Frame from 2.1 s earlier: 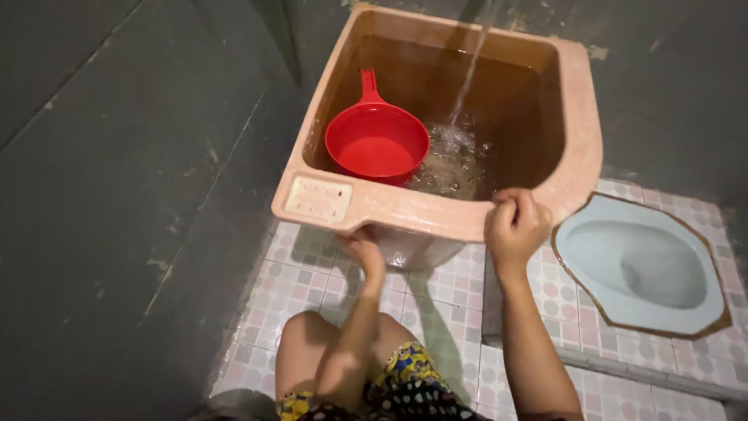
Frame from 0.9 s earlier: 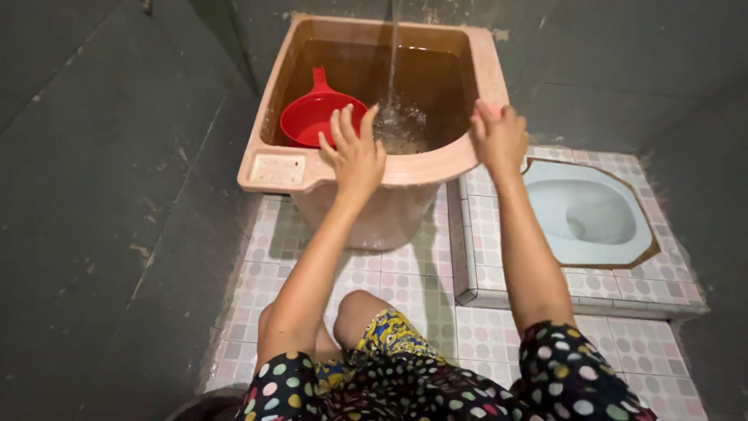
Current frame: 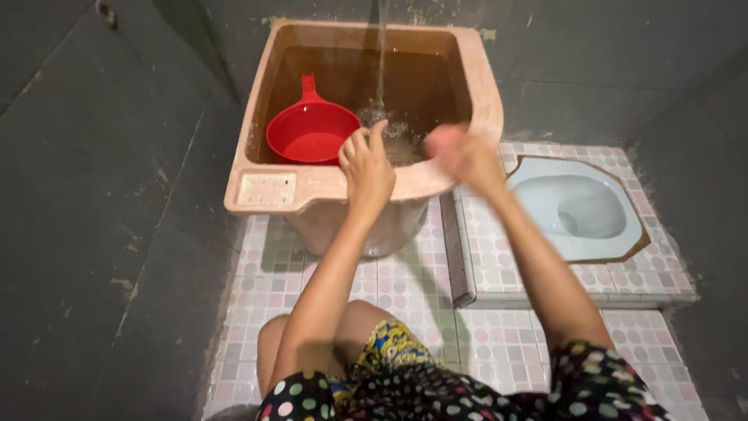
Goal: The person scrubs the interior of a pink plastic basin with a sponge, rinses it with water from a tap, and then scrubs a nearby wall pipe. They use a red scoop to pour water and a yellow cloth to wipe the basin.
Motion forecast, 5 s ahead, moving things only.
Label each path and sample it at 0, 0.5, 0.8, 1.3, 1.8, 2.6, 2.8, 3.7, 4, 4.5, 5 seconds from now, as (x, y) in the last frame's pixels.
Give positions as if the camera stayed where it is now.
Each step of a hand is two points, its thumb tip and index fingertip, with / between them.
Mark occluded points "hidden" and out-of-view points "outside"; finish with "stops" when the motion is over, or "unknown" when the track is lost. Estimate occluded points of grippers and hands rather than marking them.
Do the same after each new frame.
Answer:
pink oval scrub brush: (445, 141) (481, 118) (480, 114) (441, 182) (497, 132) (508, 78) (489, 108) (488, 103) (495, 67) (513, 29) (509, 48)
left hand: (381, 159)/(381, 120) (381, 149)/(388, 131) (382, 151)/(387, 135) (384, 157)/(386, 129) (389, 164)/(394, 164) (438, 161)/(439, 156) (450, 148)/(455, 143) (460, 148)/(454, 150) (456, 147)/(452, 150) (471, 122)/(466, 123) (474, 114)/(469, 114)
right hand: (433, 162)/(431, 148) (472, 122)/(474, 112) (445, 128)/(448, 124) (448, 177)/(449, 160) (476, 140)/(482, 132) (500, 77)/(502, 66) (483, 112)/(486, 98) (477, 104)/(492, 95) (487, 74)/(492, 65) (507, 29)/(512, 23) (504, 42)/(516, 19)

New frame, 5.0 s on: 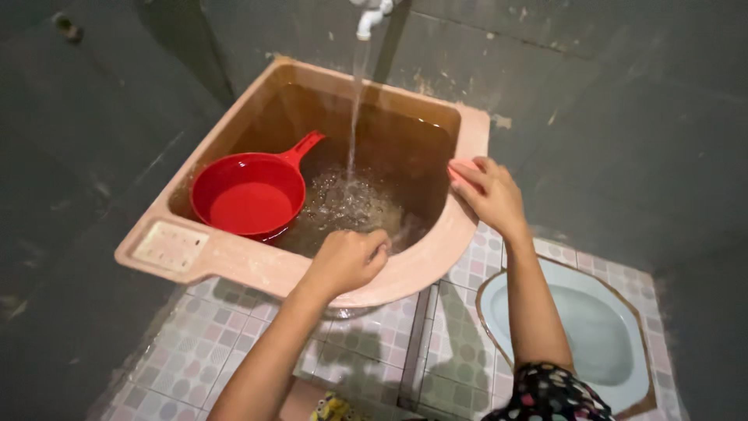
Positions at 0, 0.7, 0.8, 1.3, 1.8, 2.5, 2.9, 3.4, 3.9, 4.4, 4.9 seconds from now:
pink oval scrub brush: (465, 174) (486, 133) (460, 185) (425, 220) (388, 222) (122, 178) (156, 120) (220, 34) (240, 24) (294, 16) (279, 4)
left hand: (384, 246)/(382, 243) (383, 244)/(380, 241) (383, 244)/(381, 242) (376, 237)/(375, 236) (260, 236)/(259, 218) (122, 194)/(110, 180) (115, 181)/(108, 172) (101, 174)/(97, 166) (97, 176)/(96, 167) (97, 175)/(95, 166) (105, 176)/(101, 166)
right hand: (460, 168)/(479, 148) (469, 141)/(476, 134) (456, 164)/(466, 152) (418, 225)/(426, 211) (359, 233)/(363, 223) (122, 196)/(128, 172) (162, 122)/(152, 107) (206, 39)/(207, 27) (231, 15)/(236, 6) (281, 30)/(286, 11) (273, 22)/(281, 8)

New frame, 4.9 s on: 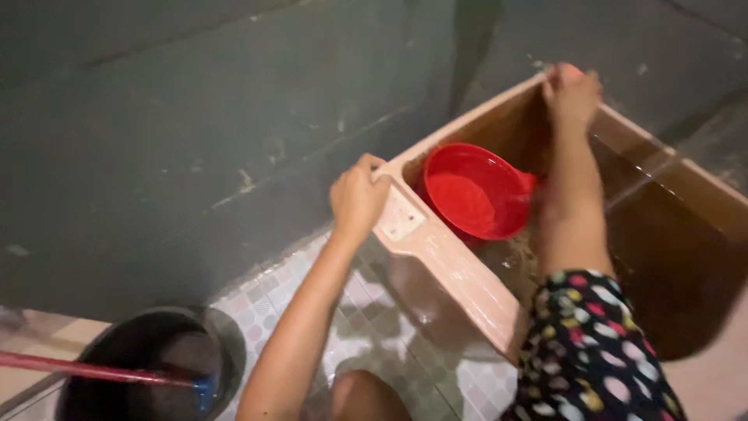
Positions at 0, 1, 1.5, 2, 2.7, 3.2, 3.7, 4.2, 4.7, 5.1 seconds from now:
pink oval scrub brush: (567, 77) (580, 95) (620, 134) (697, 257) (626, 339) (447, 270) (379, 172) (390, 148) hidden hidden
left hand: (383, 179)/(382, 168) (383, 175)/(381, 167) (379, 177)/(377, 167) (372, 173)/(370, 166) (376, 179)/(361, 175) (375, 167)/(369, 175) (358, 156)/(362, 168) (331, 138)/(310, 133) (363, 186)/(314, 170) (365, 175)/(310, 175)
right hand: (550, 90)/(565, 80) (565, 106)/(575, 97) (604, 145)/(615, 136) (708, 245)/(726, 248) (622, 337)/(643, 326) (437, 278)/(445, 253) (375, 174)/(388, 150) (377, 150)/(381, 140) (330, 148)/(338, 138) (305, 158)/(315, 147)

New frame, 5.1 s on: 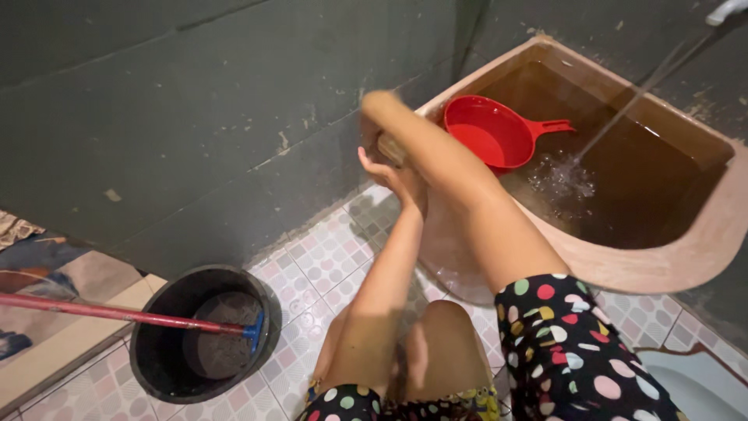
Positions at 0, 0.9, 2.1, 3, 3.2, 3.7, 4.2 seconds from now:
pink oval scrub brush: hidden (446, 170) (729, 297) (640, 286) (744, 256) (708, 247) (615, 301)
left hand: (409, 147)/(358, 151) (404, 169)/(375, 149) (558, 247)/(573, 226) (592, 279)/(604, 263) (589, 281)/(595, 271) (599, 288)/(608, 270) (593, 277)/(614, 260)
right hand: (351, 136)/(357, 125) (444, 192)/(448, 168) (688, 298)/(705, 293) (652, 290)/(677, 269) (703, 252)/(731, 246) (695, 246)/(719, 243) (632, 303)/(648, 287)

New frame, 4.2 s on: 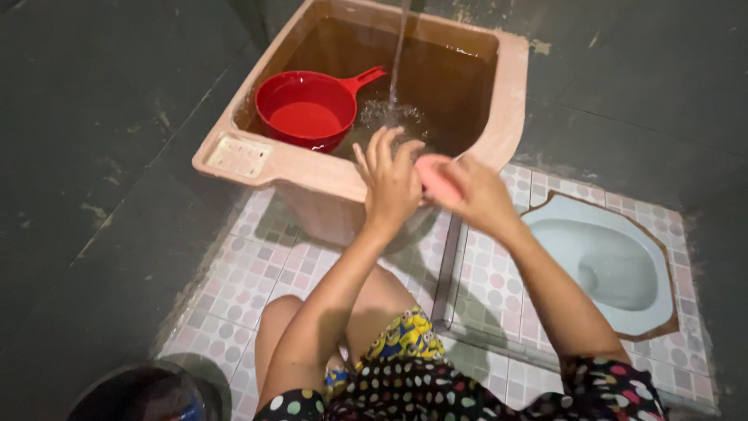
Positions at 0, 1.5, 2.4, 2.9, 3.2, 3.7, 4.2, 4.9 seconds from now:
pink oval scrub brush: (438, 178) (269, 127) (203, 101) (175, 115) (199, 94) (193, 106) (201, 124) (231, 146)
left hand: (409, 168)/(414, 145) (214, 153)/(175, 147) (204, 148)/(178, 143) (245, 149)/(221, 134) (251, 141)/(238, 127) (253, 146)/(229, 131) (242, 150)/(222, 138) (242, 157)/(224, 148)
right hand: (448, 172)/(456, 152) (260, 148)/(268, 122) (201, 122)/(200, 97) (174, 137)/(172, 112) (191, 126)/(193, 96) (196, 141)/(190, 108) (207, 149)/(200, 123) (215, 153)/(216, 134)

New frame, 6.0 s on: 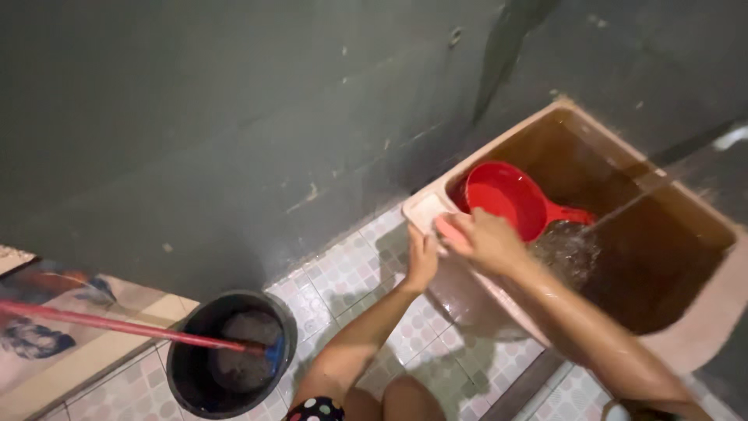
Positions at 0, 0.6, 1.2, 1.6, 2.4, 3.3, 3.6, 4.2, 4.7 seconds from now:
pink oval scrub brush: (452, 232) (469, 277) outside (580, 404) (542, 393) (714, 416) (623, 403) (674, 355) (670, 382)
left hand: (428, 236)/(421, 217) (434, 277)/(415, 266) (458, 399)/(446, 385) outside outside (517, 402)/(489, 380) (519, 368)/(459, 358) (500, 366)/(457, 361) (494, 366)/(455, 361)
right hand: (445, 236)/(444, 216) (464, 298)/(477, 276) outside/(582, 399) (546, 399)/(561, 363) (509, 384)/(520, 355) (654, 392)/(683, 385) (615, 404)/(620, 401) (672, 361)/(686, 352) (684, 376)/(692, 364)

